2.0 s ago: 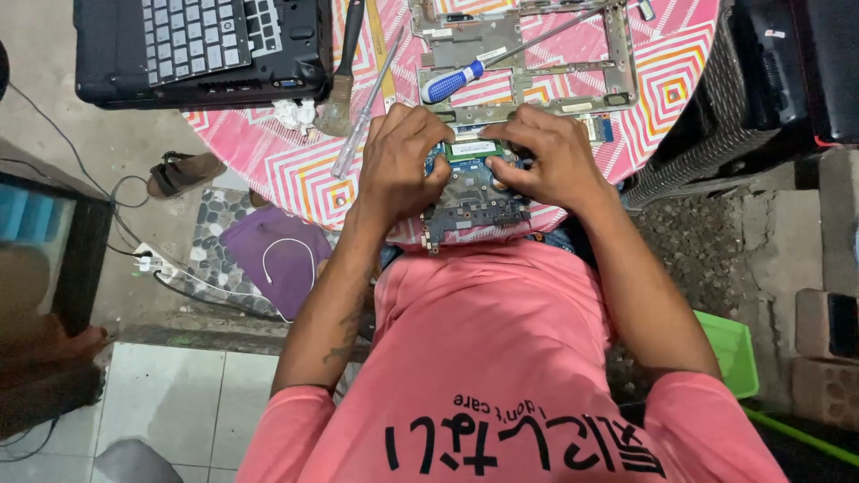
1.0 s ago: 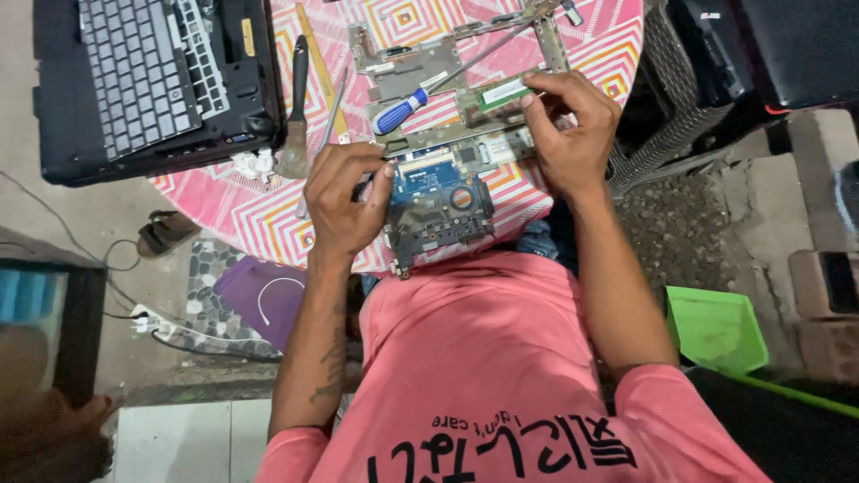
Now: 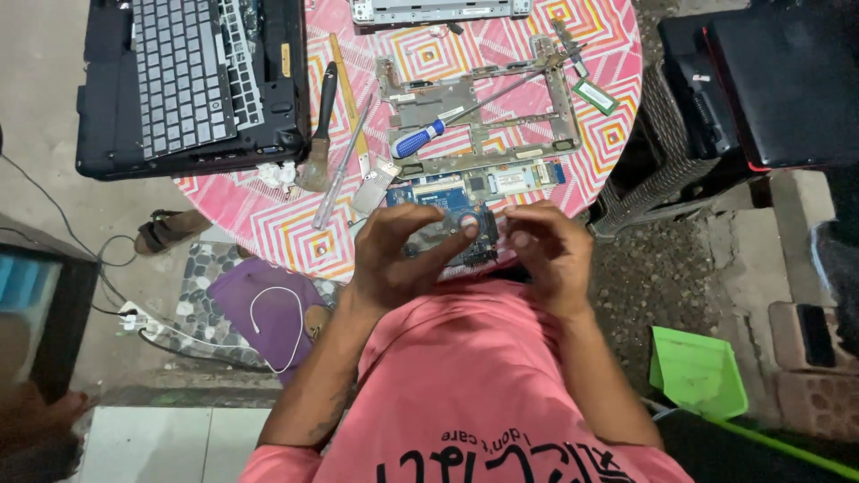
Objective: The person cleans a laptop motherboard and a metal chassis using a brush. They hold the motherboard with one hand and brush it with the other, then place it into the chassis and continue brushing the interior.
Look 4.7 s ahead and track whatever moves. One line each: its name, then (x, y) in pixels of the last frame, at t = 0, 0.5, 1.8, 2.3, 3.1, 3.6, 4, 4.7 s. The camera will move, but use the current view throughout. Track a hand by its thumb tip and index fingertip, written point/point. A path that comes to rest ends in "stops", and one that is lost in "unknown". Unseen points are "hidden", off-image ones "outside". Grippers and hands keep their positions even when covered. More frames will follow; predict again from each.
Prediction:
blue laptop motherboard: (443, 209) (443, 209) (443, 209) (443, 209) (443, 209) (443, 209) (443, 209) (447, 227)
long wooden-handled brush: (349, 105) (349, 105) (349, 105) (349, 105) (349, 105) (363, 104) (350, 100) (648, 240)
silver metal bracket plate: (374, 185) (374, 185) (368, 182) (345, 170) hidden hidden (322, 174) (317, 190)
left hand: (456, 242)/(469, 234) (321, 212)/(314, 207) (379, 201)/(351, 190) (338, 185)/(338, 185) (375, 186)/(353, 184) (349, 172)/(342, 188) (327, 194)/(328, 204) (427, 236)/(412, 206)
right hand: (514, 236)/(507, 216) (535, 205)/(527, 209) (505, 218)/(509, 221) (506, 216)/(509, 223) (503, 218)/(508, 224) (506, 217)/(509, 223) (505, 219)/(509, 224) (598, 239)/(582, 233)

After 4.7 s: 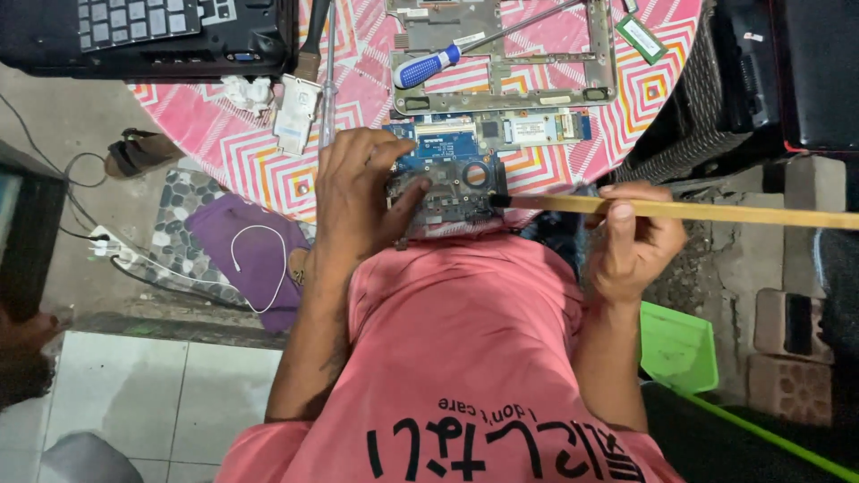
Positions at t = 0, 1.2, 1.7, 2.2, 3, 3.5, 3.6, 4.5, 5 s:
blue laptop motherboard: (450, 174) (457, 194) (456, 192) (455, 189) (455, 189) (455, 189) (455, 190) (455, 118) (376, 101)
long wooden-handled brush: (685, 211) (582, 168) (581, 166) (580, 166) (579, 165) (581, 166) (581, 167) (671, 176) (560, 108)
left hand: (426, 182)/(412, 143) (418, 202)/(423, 181) (429, 180)/(417, 139) (421, 169)/(404, 128) (422, 171)/(405, 141) (423, 173)/(409, 136) (425, 176)/(412, 137) (387, 190)/(392, 154) (334, 164)/(324, 179)
right hand: (625, 204)/(605, 195) (574, 176)/(575, 159) (570, 171)/(571, 151) (572, 170)/(571, 151) (570, 170)/(569, 151) (573, 172)/(571, 151) (574, 173)/(573, 152) (699, 179)/(671, 168) (550, 74)/(584, 108)

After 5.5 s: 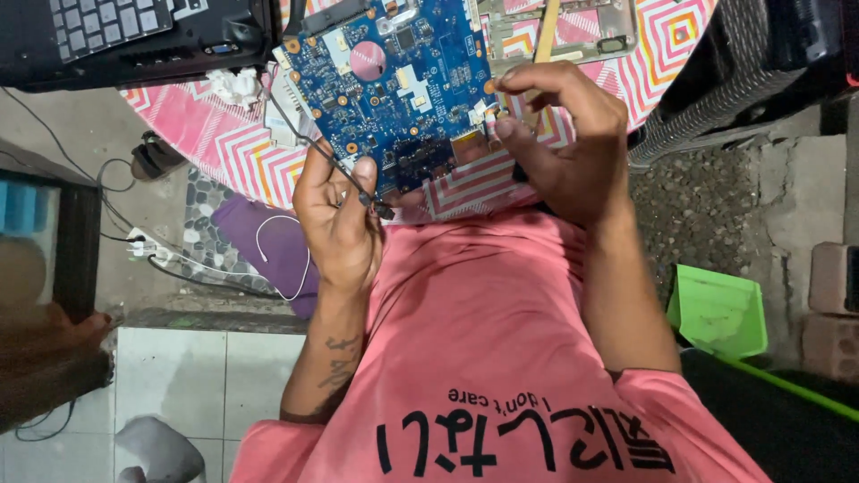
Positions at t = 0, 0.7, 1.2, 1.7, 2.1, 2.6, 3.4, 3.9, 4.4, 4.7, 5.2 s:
blue laptop motherboard: (392, 89) (416, 103) (440, 106) (181, 91) (225, 95) (433, 108) (477, 122) (477, 114) (390, 84) (457, 110) (490, 150)
long wooden-handled brush: (545, 47) (545, 47) (545, 47) (545, 47) (545, 47) (567, 61) (679, 166) (702, 205) (662, 205) (697, 215) (681, 212)
left hand: (367, 159)/(353, 124) (377, 161)/(382, 137) (390, 168)/(374, 200) (206, 186)/(199, 222) (230, 178)/(227, 161) (377, 165)/(386, 140) (427, 160)/(435, 124) (428, 157)/(436, 123) (356, 156)/(349, 140) (407, 154)/(406, 127) (431, 167)/(437, 133)
right hand: (499, 115)/(509, 85) (512, 125)/(499, 120) (541, 103)/(531, 103) (473, 118)/(489, 125) (489, 82)/(483, 81) (555, 101)/(576, 115) (565, 170)/(571, 170) (605, 160)/(601, 150) (566, 173)/(550, 159) (648, 169)/(656, 169) (621, 152)/(619, 143)

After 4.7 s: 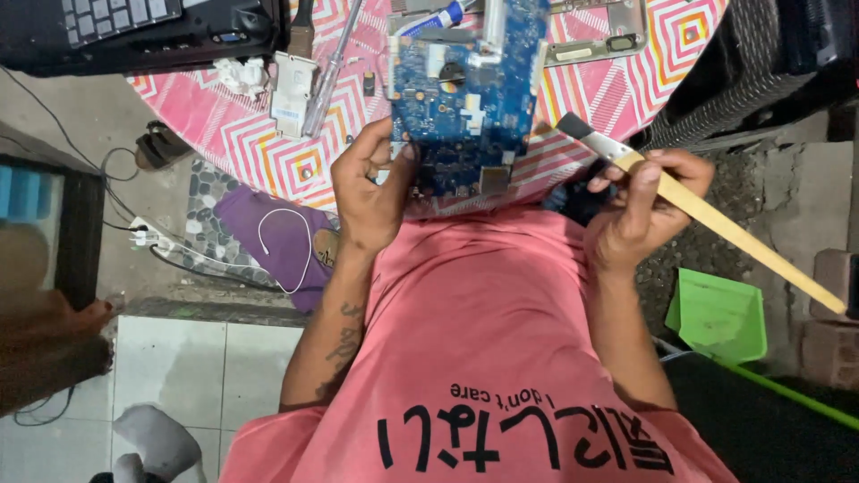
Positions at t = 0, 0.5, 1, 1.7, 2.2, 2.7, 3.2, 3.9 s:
blue laptop motherboard: (463, 102) (495, 144) (504, 158) (495, 170) stops
long wooden-handled brush: (701, 212) (689, 209) (714, 195) (753, 196) (751, 193) (721, 188) (738, 173) (760, 161)
left hand: (411, 145)/(411, 119) (435, 159)/(442, 125) (447, 173)/(449, 128) (435, 172)/(448, 127) (442, 173)/(447, 137) (443, 173)/(446, 137) (444, 171)/(447, 135) (436, 173)/(449, 133)
right hand: (653, 166)/(661, 166) (627, 148)/(624, 140) (637, 154)/(653, 155) (695, 155)/(685, 146) (682, 146)/(663, 141) (650, 157)/(629, 150) (686, 129)/(661, 118) (705, 121)/(689, 111)

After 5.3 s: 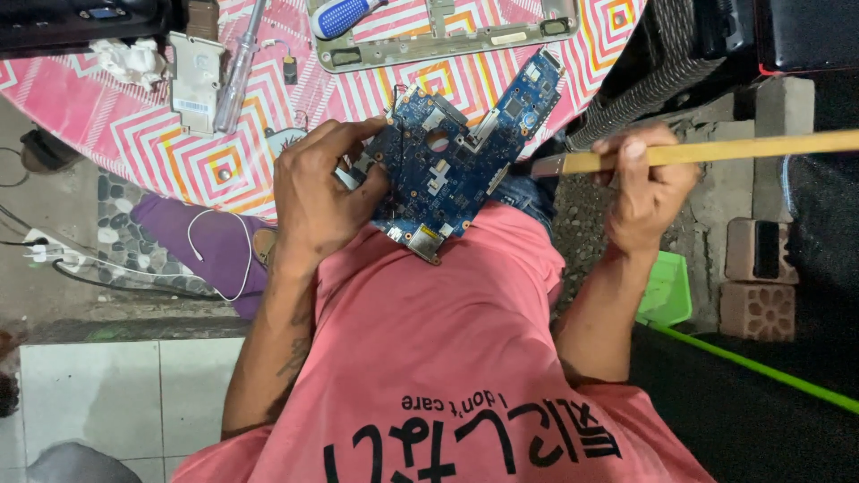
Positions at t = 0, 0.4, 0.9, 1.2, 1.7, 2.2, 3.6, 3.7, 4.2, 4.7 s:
long wooden-handled brush: (691, 153) (684, 148) (646, 176) (691, 169) (669, 151) (674, 147) (569, 190) (591, 186) (555, 183) (556, 177)
right hand: (637, 139)/(609, 150) (593, 150)/(579, 163) (539, 199)/(520, 219) (620, 117)/(597, 116) (591, 119)/(566, 120) (619, 97)/(595, 89) (491, 159)/(471, 146) (504, 168)/(472, 173) (483, 151)/(466, 132) (489, 149)/(463, 134)

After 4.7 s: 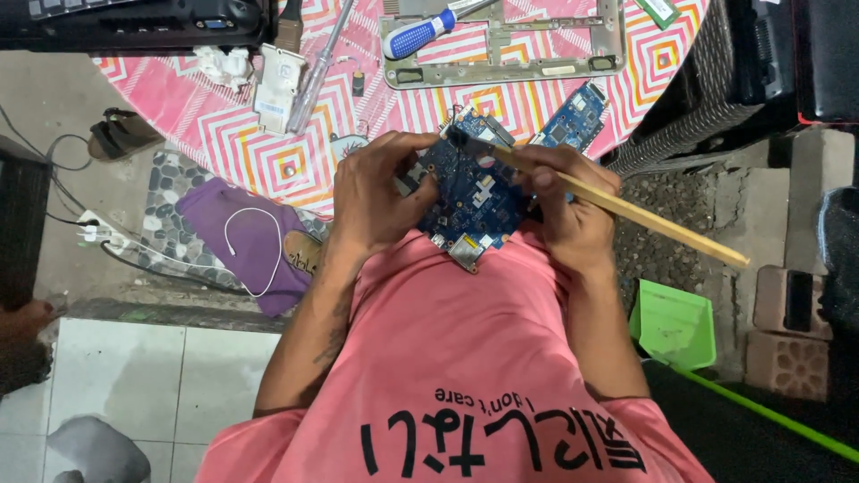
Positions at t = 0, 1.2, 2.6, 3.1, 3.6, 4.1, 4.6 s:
long wooden-handled brush: (600, 199) (634, 190) (615, 230) (610, 216) (611, 197) (607, 222) (600, 222)
left hand: (432, 180)/(434, 143) (421, 183)/(435, 142) (403, 168)/(428, 154) (402, 167)/(425, 157) stops
right hand: (539, 168)/(514, 153) (579, 153)/(554, 143) (516, 211)/(510, 208) (525, 204)/(507, 208) (516, 211)/(509, 228) (529, 195)/(519, 191) (515, 204)/(504, 202)

